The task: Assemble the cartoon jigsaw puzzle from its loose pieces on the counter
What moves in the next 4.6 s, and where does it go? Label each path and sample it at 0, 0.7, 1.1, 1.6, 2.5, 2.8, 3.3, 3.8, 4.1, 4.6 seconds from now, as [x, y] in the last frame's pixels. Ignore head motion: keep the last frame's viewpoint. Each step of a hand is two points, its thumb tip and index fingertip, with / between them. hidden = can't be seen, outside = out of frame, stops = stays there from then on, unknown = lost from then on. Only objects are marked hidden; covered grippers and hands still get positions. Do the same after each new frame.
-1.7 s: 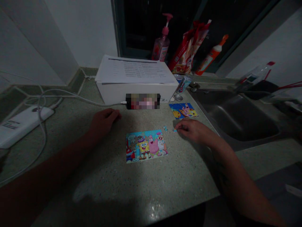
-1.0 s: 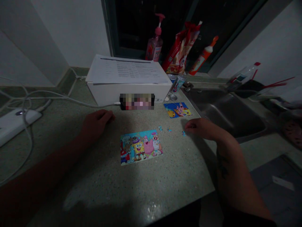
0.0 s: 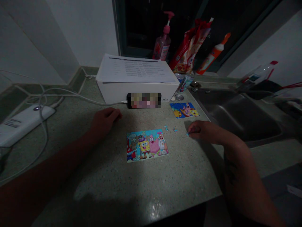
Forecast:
small turquoise puzzle piece: [188, 134] [189, 134] [189, 134] [189, 134] [187, 133] [174, 128] [145, 131] [140, 133] [137, 136] [137, 137]
right hand: [191, 135]/[189, 134] [190, 131]/[196, 137] [191, 137]/[186, 132] [190, 138]/[187, 133] [187, 135]/[187, 133] [174, 129]/[174, 128] [147, 130]/[145, 130] [142, 135]/[139, 133] [138, 138]/[136, 137] [137, 139]/[135, 138]

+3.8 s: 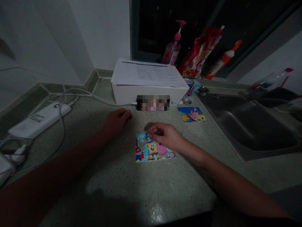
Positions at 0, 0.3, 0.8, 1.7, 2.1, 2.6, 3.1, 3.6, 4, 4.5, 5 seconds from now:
right hand: [150, 136]/[147, 134] [146, 139]/[144, 138] [146, 140]/[144, 139] [147, 142]/[147, 137] [148, 141]/[146, 138] [147, 141]/[145, 139] [149, 141]/[145, 143] [179, 118]/[175, 118] [190, 126]/[187, 128] [186, 133]/[183, 133] [182, 136]/[182, 135]

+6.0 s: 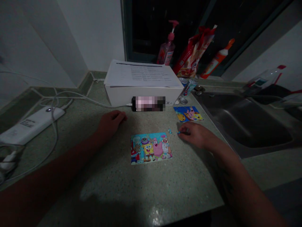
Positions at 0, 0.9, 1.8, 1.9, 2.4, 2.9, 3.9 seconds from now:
small turquoise puzzle piece: [179, 133] [173, 129] [151, 136] [151, 137] [151, 136] [153, 137] hidden
right hand: [180, 135]/[180, 134] [173, 130]/[171, 130] [154, 139]/[152, 141] [155, 139]/[152, 142] [155, 139]/[153, 141] [158, 138]/[155, 140] [171, 133]/[168, 130]

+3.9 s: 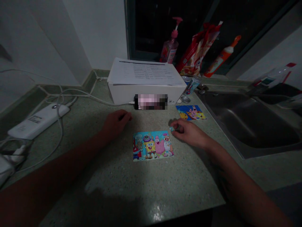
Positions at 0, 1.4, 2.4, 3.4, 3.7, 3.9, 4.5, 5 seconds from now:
small turquoise puzzle piece: [172, 129] [153, 130] [160, 129] [148, 146] [148, 144] [150, 140] [153, 137] [152, 138]
left hand: [130, 114]/[129, 120] [148, 131]/[147, 130] [138, 134]/[137, 135] [144, 140]/[142, 140] [144, 140]/[143, 141] [142, 139]/[142, 140] [140, 140]/[142, 141] [139, 141]/[140, 143]
right hand: [173, 132]/[169, 128] [152, 131]/[154, 129] [160, 128]/[156, 126] [147, 148]/[148, 148] [150, 145]/[149, 146] [152, 142]/[150, 143] [154, 139]/[150, 139] [154, 140]/[149, 139]

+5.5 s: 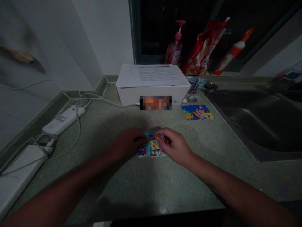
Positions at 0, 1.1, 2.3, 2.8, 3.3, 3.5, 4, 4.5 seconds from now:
turquoise cartoon jigsaw puzzle: [156, 144] [156, 144] [156, 144] [158, 144] [158, 144] [158, 142] [157, 138] [156, 137]
left hand: [144, 139]/[146, 142] [143, 139]/[144, 142] [143, 138]/[143, 123] [148, 159]/[151, 133] [149, 158]/[155, 136] [149, 156]/[154, 135] [149, 151]/[152, 131] [131, 119]/[132, 123]
right hand: [157, 138]/[154, 137] [163, 131]/[159, 130] [179, 112]/[179, 115] [166, 130]/[165, 121] [168, 157]/[158, 129] [167, 155]/[157, 129] [166, 147]/[157, 128] [172, 124]/[169, 123]

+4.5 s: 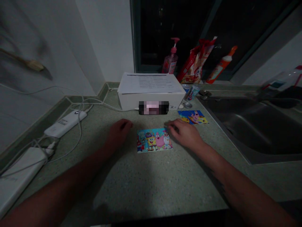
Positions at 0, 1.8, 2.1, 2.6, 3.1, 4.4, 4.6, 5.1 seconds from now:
left hand: [130, 123]/[131, 127] [113, 109]/[113, 117] [114, 109]/[115, 118] [129, 121]/[129, 126] [142, 141]/[143, 132] [146, 150]/[149, 134] stops
right hand: [169, 128]/[167, 127] [189, 118]/[191, 119] [189, 118]/[191, 119] [188, 117]/[189, 119] [191, 116]/[192, 117] [189, 114]/[188, 111] stops

